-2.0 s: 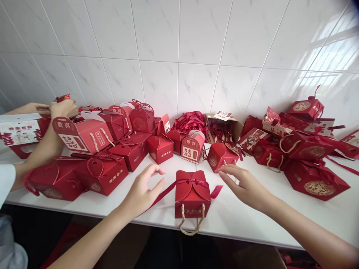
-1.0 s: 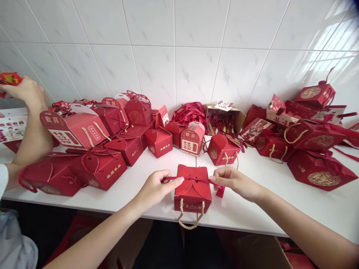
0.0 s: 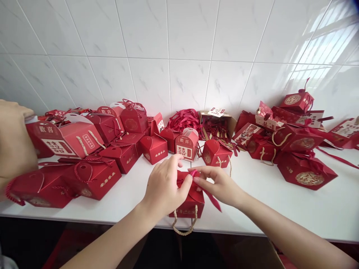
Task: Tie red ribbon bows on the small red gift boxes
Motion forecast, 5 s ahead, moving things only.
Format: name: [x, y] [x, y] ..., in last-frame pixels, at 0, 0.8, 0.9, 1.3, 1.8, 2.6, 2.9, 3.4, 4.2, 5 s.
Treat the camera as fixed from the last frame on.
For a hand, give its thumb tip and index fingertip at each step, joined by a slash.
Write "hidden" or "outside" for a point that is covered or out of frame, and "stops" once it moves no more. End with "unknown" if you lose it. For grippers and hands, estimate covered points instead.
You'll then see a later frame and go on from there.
red satin ribbon: [195, 175] [184, 178] [182, 180] [185, 179] [185, 168] [186, 173] [185, 177] [187, 180] [189, 179] [188, 184]
left hand: [187, 175]/[185, 162] [177, 179]/[167, 192] [177, 178]/[167, 196] [193, 163]/[194, 179] [184, 164]/[187, 158] [185, 183]/[186, 181] [182, 183]/[186, 183] [182, 181]/[187, 181] [186, 178]/[191, 175] [183, 179]/[185, 183]
right hand: [193, 178]/[191, 180] [188, 179]/[188, 184] [188, 180]/[187, 183] [186, 182]/[186, 187] [186, 174]/[187, 189] [189, 173]/[194, 173] [190, 178]/[188, 176] [190, 184]/[185, 183] [193, 181]/[190, 189] [199, 179]/[194, 177]

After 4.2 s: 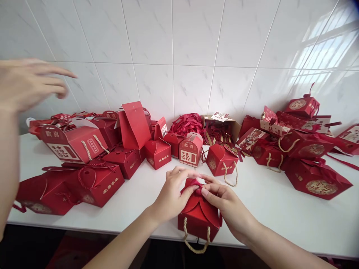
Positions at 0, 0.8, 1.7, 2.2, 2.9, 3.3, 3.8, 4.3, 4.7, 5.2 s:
small red gift box with rope handle: [199, 214] [194, 212] [192, 219] [190, 216] [191, 216] [189, 216] [188, 215] [190, 212] [192, 211] [193, 213]
red satin ribbon: [196, 187] [195, 192] [192, 202] [193, 204] [193, 205] [193, 208] [195, 203] [193, 196] stops
left hand: [193, 185]/[198, 183] [190, 186]/[192, 191] [187, 195]/[191, 197] [183, 188]/[183, 191] [187, 204]/[180, 203] [182, 217]/[174, 206] [194, 192]/[182, 196] [195, 189]/[184, 197] [194, 198]/[184, 200] [197, 191]/[189, 198]
right hand: [201, 189]/[197, 197] [207, 187]/[201, 184] [195, 194]/[191, 192] [200, 208]/[184, 206] [202, 203]/[185, 209] [200, 208]/[183, 210] [201, 198]/[192, 202] [200, 183]/[208, 186] [207, 183]/[217, 186] [199, 191]/[206, 198]

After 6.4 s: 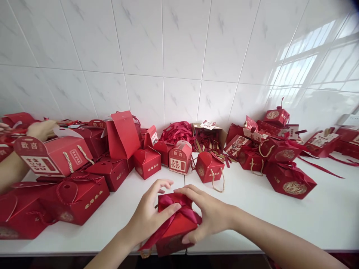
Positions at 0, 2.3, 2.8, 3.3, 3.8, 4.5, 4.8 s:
small red gift box with rope handle: [210, 167] hidden hidden [175, 191] [179, 191] [177, 193] [177, 194]
red satin ribbon: hidden hidden [210, 124] [234, 174] [218, 185] [217, 189] [216, 189]
right hand: [191, 252]/[173, 194] [191, 151]/[188, 149] [217, 121]/[215, 117] [229, 151]/[223, 153] [199, 171]/[196, 176] [193, 174]/[190, 179] [191, 175]/[187, 179]

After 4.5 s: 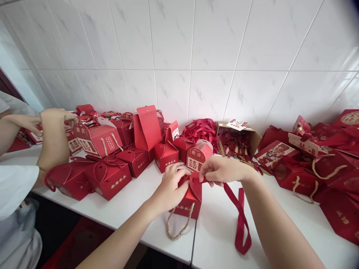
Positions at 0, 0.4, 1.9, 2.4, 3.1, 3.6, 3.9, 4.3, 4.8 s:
small red gift box with rope handle: [188, 196] [188, 196] [190, 198] [192, 203] [192, 199] stops
red satin ribbon: [237, 207] [237, 206] [208, 191] [202, 197] [174, 185] [192, 188] [197, 185] [194, 186] [196, 190]
left hand: [188, 180]/[193, 178] [190, 179]/[192, 179] [171, 185]/[170, 189] [171, 188]/[168, 194] [138, 188]/[134, 192] [177, 177]/[173, 192] [179, 176]/[167, 188] [180, 176]/[165, 188] [175, 181]/[167, 190]
right hand: [209, 180]/[205, 185] [207, 181]/[202, 184] [193, 177]/[206, 181] [182, 185]/[191, 187] [206, 175]/[215, 180] [209, 185]/[209, 184] [212, 182]/[215, 184] [207, 188]/[221, 193] [210, 194]/[224, 203]

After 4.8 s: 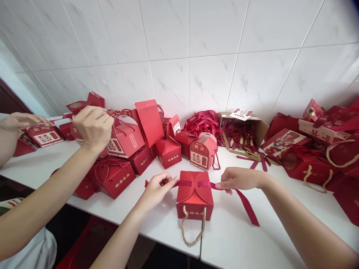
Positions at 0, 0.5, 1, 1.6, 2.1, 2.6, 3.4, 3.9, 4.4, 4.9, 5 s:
red satin ribbon: [201, 185] [196, 181] [197, 178] [197, 176] [195, 179] [196, 181] [198, 157] [198, 160] [200, 170] [201, 181] [201, 181]
left hand: [178, 177]/[170, 186] [178, 210]/[180, 195] [160, 181]/[164, 174] [148, 166]/[151, 159] [170, 123]/[171, 117] [174, 114]/[181, 118] [196, 146]/[187, 161] [197, 152]/[203, 161] [147, 178]/[149, 166] [170, 182]/[171, 179] [183, 181]/[181, 178]
right hand: [215, 188]/[231, 196] [220, 209]/[215, 205] [231, 172]/[231, 170] [250, 169]/[250, 177] [227, 128]/[226, 128] [235, 121]/[233, 125] [205, 146]/[194, 147] [213, 149]/[196, 149] [263, 164]/[257, 162] [228, 178]/[228, 179] [215, 178]/[221, 183]

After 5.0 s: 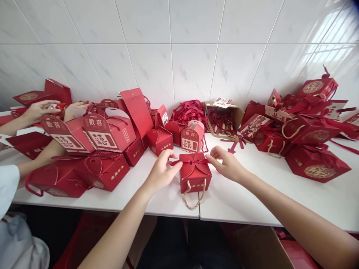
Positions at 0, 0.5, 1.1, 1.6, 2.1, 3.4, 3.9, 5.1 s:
small red gift box with rope handle: [195, 173] [194, 170] [194, 176] [199, 189] [201, 186] [198, 192] [192, 186] outside
red satin ribbon: [194, 161] [194, 163] [192, 170] [197, 170] [201, 169] [198, 179] [191, 175] outside
left hand: [179, 161]/[178, 160] [186, 162]/[178, 165] [177, 183]/[177, 190] [190, 170]/[197, 167] [195, 172]/[204, 173] [189, 180]/[180, 185] [179, 173]/[175, 177] unknown
right hand: [206, 155]/[211, 159] [201, 159]/[209, 165] [214, 160]/[215, 171] [193, 173]/[196, 175] [204, 177]/[209, 172] [218, 181]/[221, 186] [214, 182]/[214, 181] [204, 154]/[215, 130]

